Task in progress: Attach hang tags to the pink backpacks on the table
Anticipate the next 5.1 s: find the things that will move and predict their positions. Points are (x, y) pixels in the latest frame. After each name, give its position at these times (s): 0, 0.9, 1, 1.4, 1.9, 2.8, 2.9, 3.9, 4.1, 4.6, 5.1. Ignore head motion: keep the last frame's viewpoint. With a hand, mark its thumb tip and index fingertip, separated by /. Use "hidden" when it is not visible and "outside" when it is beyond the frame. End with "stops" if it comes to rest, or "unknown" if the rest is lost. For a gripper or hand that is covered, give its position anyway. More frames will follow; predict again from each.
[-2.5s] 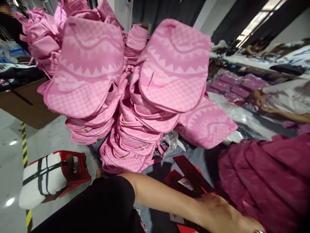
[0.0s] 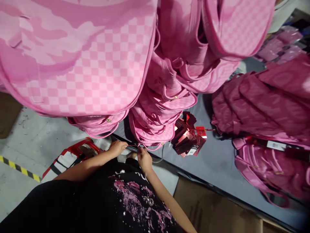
left hand: (126, 146)/(129, 147) (130, 146)/(133, 143) (131, 144)/(133, 144) (136, 145)/(137, 147) (136, 143)/(137, 144) (136, 146)/(137, 146) (136, 146)/(137, 145) (131, 144)/(133, 145) (135, 147)/(137, 147) (141, 146)/(141, 148) (141, 147)/(141, 149)
right hand: (141, 152)/(139, 147) (142, 145)/(139, 144) (140, 145)/(137, 145) (140, 149)/(136, 148) (144, 147)/(140, 146) (141, 148)/(139, 149) (141, 148)/(138, 149) (142, 147)/(140, 148) stops

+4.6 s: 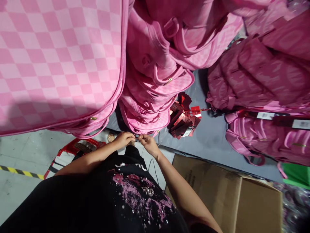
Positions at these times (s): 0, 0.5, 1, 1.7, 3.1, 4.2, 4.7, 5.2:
left hand: (135, 140)/(136, 141) (135, 140)/(136, 142) (133, 140)/(135, 141) (133, 139)/(134, 140) (138, 142)/(138, 145) (139, 143)/(140, 146) (142, 143)/(143, 145) (189, 134)/(189, 132)
right hand: (138, 138)/(139, 141) (139, 140)/(137, 141) (139, 141)/(136, 142) (139, 143)/(136, 142) (143, 144)/(143, 141) (144, 143)/(145, 142) (145, 142)/(146, 141) (220, 120)/(218, 119)

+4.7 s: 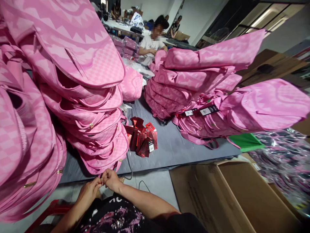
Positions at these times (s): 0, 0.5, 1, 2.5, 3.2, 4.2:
red and black hang tag: hidden (156, 129) (155, 128) (75, 182) (74, 178) (74, 176)
bunch of shiny red hang tags: (142, 138) (142, 138) (148, 142) (143, 138) stops
left hand: (98, 183)/(101, 185) (129, 156)/(131, 153) (152, 126)/(152, 126) (81, 165)/(86, 163) (72, 167)/(75, 168) (81, 163)/(84, 165)
right hand: (102, 180)/(102, 179) (154, 133)/(154, 132) (155, 141)/(154, 144) (90, 163)/(92, 163) (80, 167)/(88, 166) (80, 163)/(83, 165)

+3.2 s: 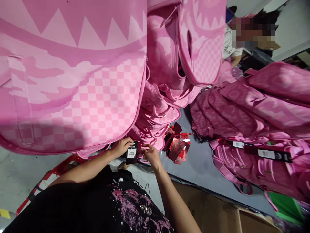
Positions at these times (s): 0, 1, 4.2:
red and black hang tag: (132, 153) (130, 153) (129, 139)
left hand: (132, 143)/(133, 145) (138, 144)/(139, 146) (146, 150)/(148, 154)
right hand: (140, 148)/(142, 148) (144, 145)/(142, 147) (153, 152)/(153, 149)

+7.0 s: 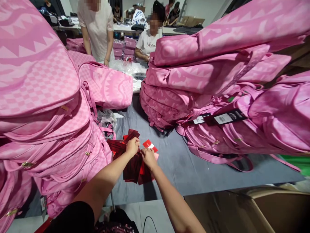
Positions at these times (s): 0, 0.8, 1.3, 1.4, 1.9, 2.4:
red and black hang tag: hidden (138, 186) outside outside outside (1, 221)
bunch of shiny red hang tags: (137, 159) (129, 159) stops
right hand: (143, 152)/(141, 154) (141, 179)/(143, 173) (33, 220)/(45, 206) (26, 212)/(38, 195) (30, 196)/(37, 185) (31, 191)/(39, 190)

